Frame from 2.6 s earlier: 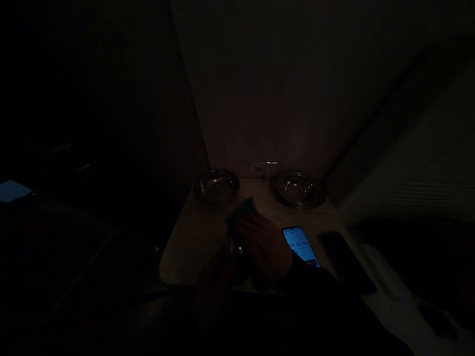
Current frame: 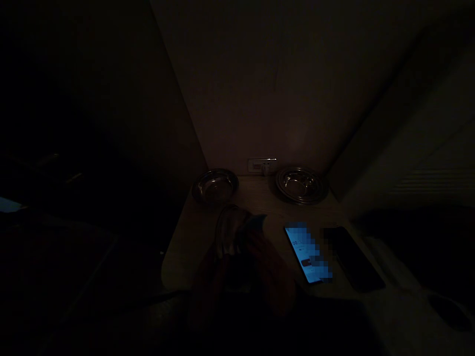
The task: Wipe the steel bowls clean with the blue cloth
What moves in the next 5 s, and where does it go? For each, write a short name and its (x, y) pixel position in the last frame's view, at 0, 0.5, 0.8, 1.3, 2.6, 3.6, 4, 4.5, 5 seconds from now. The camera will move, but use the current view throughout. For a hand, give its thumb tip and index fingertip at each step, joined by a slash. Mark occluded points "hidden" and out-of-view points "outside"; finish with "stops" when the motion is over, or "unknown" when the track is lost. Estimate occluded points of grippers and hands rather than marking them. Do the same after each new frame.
steel bowl: (235, 243) (235, 245) (237, 246) (243, 246) (242, 248) (243, 251) (240, 250) (243, 250) (236, 245)
blue cloth: (251, 229) (244, 220) (245, 219) (253, 218) (250, 222) (249, 218) (245, 215) (248, 214) (251, 228)
left hand: (225, 254)/(224, 239) (230, 253)/(229, 237) (232, 253)/(229, 237) (238, 256)/(237, 241) (243, 257)/(243, 241) (240, 256)/(237, 241) (237, 252)/(232, 237) (238, 253)/(234, 241) (228, 250)/(226, 237)
right hand: (256, 262)/(243, 241) (246, 254)/(233, 235) (251, 237)/(237, 221) (260, 242)/(247, 223) (248, 266)/(235, 251) (250, 250)/(236, 236) (243, 249)/(230, 233) (247, 247)/(232, 233) (255, 226)/(242, 216)

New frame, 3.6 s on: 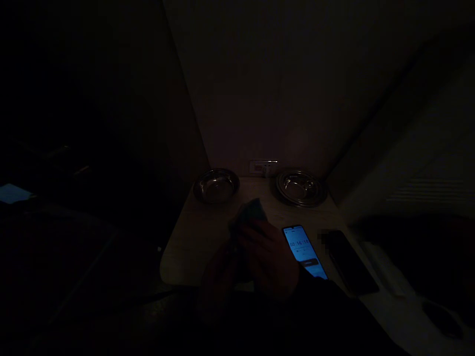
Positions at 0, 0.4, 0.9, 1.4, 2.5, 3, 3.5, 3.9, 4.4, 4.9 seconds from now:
steel bowl: (240, 249) (238, 248) (241, 248) (234, 242) (232, 245) (227, 246) (226, 242) (225, 242) (224, 241) (220, 242)
blue cloth: (248, 217) (245, 213) (247, 213) (250, 227) (235, 221) (233, 226) (239, 225) (239, 228) (257, 241) (238, 221)
left hand: (238, 253)/(235, 239) (235, 249)/(231, 235) (236, 251)/(233, 239) (227, 247)/(225, 235) (224, 244)/(224, 232) (221, 244)/(221, 232) (212, 238)/(215, 229) (214, 240)/(217, 230) (205, 236)/(208, 229) (203, 233)/(205, 222)
right hand: (248, 247)/(235, 233) (241, 246)/(230, 230) (245, 244)/(231, 230) (254, 225)/(241, 214) (236, 251)/(221, 237) (234, 253)/(220, 236) (239, 254)/(228, 234) (232, 270)/(219, 252) (253, 265)/(244, 247) (225, 252)/(216, 235)

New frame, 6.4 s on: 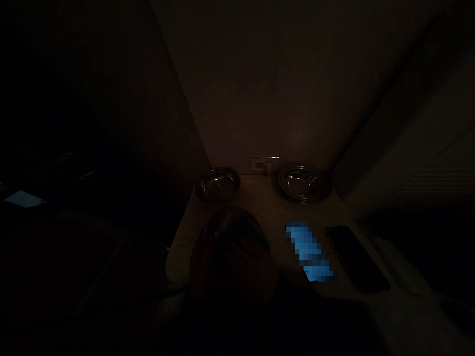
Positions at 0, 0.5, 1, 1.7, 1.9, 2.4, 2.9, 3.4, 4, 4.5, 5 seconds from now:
steel bowl: (229, 242) (230, 240) (230, 239) (231, 237) (229, 240) (231, 239) (233, 238) (234, 242) (237, 242) (241, 243) (244, 244)
blue cloth: (243, 229) (260, 239) (255, 238) (250, 219) (244, 232) (248, 216) (239, 224) (244, 214) (247, 212) (250, 205) (247, 207)
right hand: (231, 267)/(222, 250) (255, 271)/(244, 255) (252, 268)/(240, 253) (244, 234)/(236, 220) (241, 249)/(231, 234) (243, 241)/(235, 225) (233, 249)/(223, 233) (244, 242)/(232, 226) (250, 241)/(238, 223) (253, 233)/(239, 224) (251, 232)/(236, 225)

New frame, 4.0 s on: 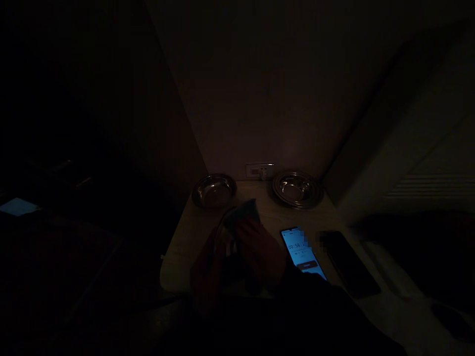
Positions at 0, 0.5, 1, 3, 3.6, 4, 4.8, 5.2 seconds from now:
blue cloth: (242, 217) (245, 209) (243, 212) (237, 214) (239, 214) (244, 237) (235, 220) (239, 214)
left hand: (220, 240)/(218, 229) (229, 245)/(225, 230) (232, 244)/(227, 227) (221, 248)/(222, 234) (217, 250)/(216, 234) (205, 237)/(209, 232) (209, 238)/(214, 234) (210, 239)/(216, 234)
right hand: (245, 245)/(233, 227) (248, 237)/(235, 228) (246, 236)/(231, 229) (232, 239)/(219, 227) (241, 224)/(229, 213) (248, 220)/(237, 212) (234, 242)/(221, 225) (237, 240)/(226, 222)

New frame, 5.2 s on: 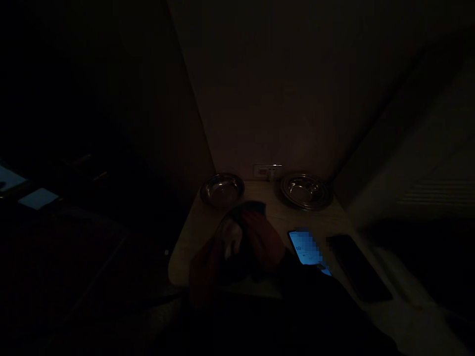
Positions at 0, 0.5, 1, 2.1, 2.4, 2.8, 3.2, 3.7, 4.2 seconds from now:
steel bowl: (236, 245) (236, 244) (236, 247) (242, 247) (246, 246) (251, 246) (250, 250) (249, 253) (246, 254)
blue cloth: (249, 217) (251, 222) (248, 219) (273, 242) (275, 242) (274, 236) (263, 220) (260, 221) (253, 217)
left hand: (220, 240)/(225, 236) (220, 241)/(226, 239) (221, 242)/(225, 239) (222, 245)/(222, 237) (226, 246)/(224, 237) (230, 252)/(229, 243) (240, 259)/(243, 248) (239, 256)/(242, 249) (235, 254)/(236, 245)
right hand: (247, 242)/(235, 224) (252, 247)/(240, 227) (251, 244)/(239, 226) (286, 221)/(270, 216) (285, 224)/(272, 216) (283, 230)/(272, 215) (270, 250)/(258, 228) (262, 251)/(248, 233) (253, 249)/(239, 235)

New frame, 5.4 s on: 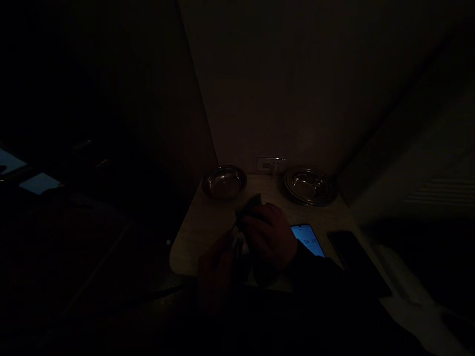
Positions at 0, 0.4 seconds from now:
blue cloth: (249, 209) (247, 219)

